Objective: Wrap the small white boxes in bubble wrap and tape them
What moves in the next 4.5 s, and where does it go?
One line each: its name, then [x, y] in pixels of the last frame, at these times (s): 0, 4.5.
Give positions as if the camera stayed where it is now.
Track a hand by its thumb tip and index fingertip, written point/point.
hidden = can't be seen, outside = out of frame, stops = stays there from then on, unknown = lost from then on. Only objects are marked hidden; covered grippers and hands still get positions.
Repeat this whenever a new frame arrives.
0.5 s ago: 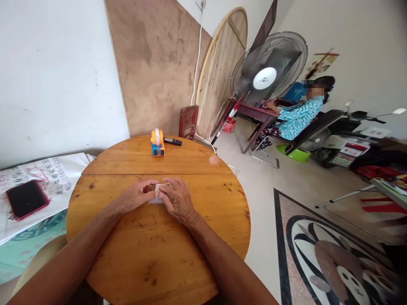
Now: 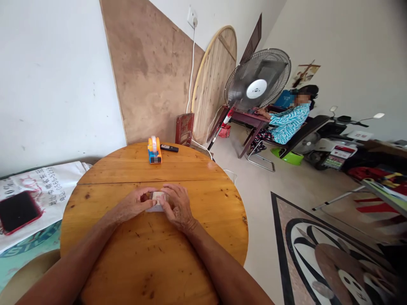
left hand: [156, 201]/[159, 193] [287, 208]/[284, 208]
right hand: [162, 201]/[160, 192] [274, 171]/[272, 172]

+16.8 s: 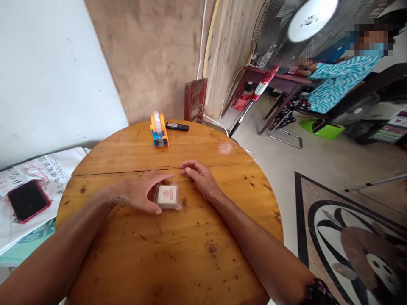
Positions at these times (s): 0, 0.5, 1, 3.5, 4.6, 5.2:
small white box with red print: [167, 196] [173, 193] [180, 198] [180, 200] [167, 224] [170, 207]
bubble wrap sheet: [168, 197] [172, 195] [180, 200] [179, 197] [172, 207] [174, 196]
left hand: [161, 212]/[174, 176] [167, 204]/[181, 171] [176, 201]/[182, 173] [181, 203]/[184, 171] [175, 180]/[181, 181] [171, 177]/[174, 169]
right hand: [186, 168]/[183, 166] [178, 204]/[176, 176] [185, 180]/[184, 178] [189, 178]/[189, 183] [193, 168]/[191, 167] [177, 189]/[183, 187]

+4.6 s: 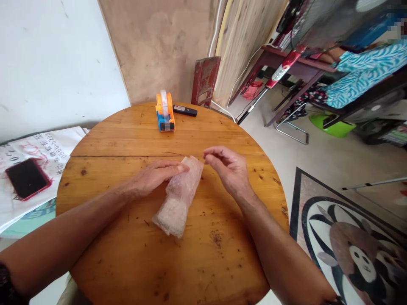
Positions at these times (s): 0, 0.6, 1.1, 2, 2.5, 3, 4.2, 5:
small white box with red print: [174, 213] [177, 196] [180, 197] [179, 192] [183, 188] [183, 188] [183, 188] [182, 185]
bubble wrap sheet: [179, 197] [181, 184] [189, 186] [187, 179] [182, 174] [183, 171] [177, 187] [177, 192]
left hand: [184, 169]/[189, 170] [179, 164]/[181, 157] [182, 167]/[184, 160] [183, 168]/[169, 166] [159, 151]/[155, 156] [156, 148]/[154, 144] outside [180, 199]/[181, 152]
right hand: [205, 156]/[202, 155] [185, 178]/[190, 175] [196, 159]/[195, 162] [203, 154]/[197, 155] [208, 151]/[208, 160] [210, 154]/[209, 157] [209, 157]/[208, 149] [213, 156]/[214, 151]

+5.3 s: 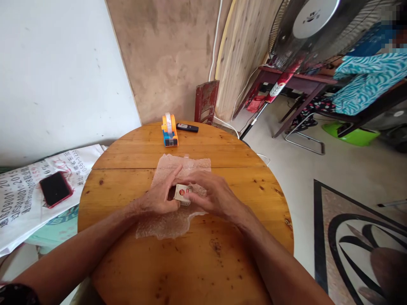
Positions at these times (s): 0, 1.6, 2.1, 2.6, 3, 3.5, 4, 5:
small white box with red print: [182, 194] [239, 186] stops
bubble wrap sheet: [176, 198] [183, 204] [181, 204] [182, 199] [184, 194] [178, 198] stops
left hand: [181, 204]/[182, 164] [182, 205]/[186, 173] [177, 205]/[187, 176] unknown
right hand: [188, 192]/[182, 182] [225, 214]/[215, 220] unknown

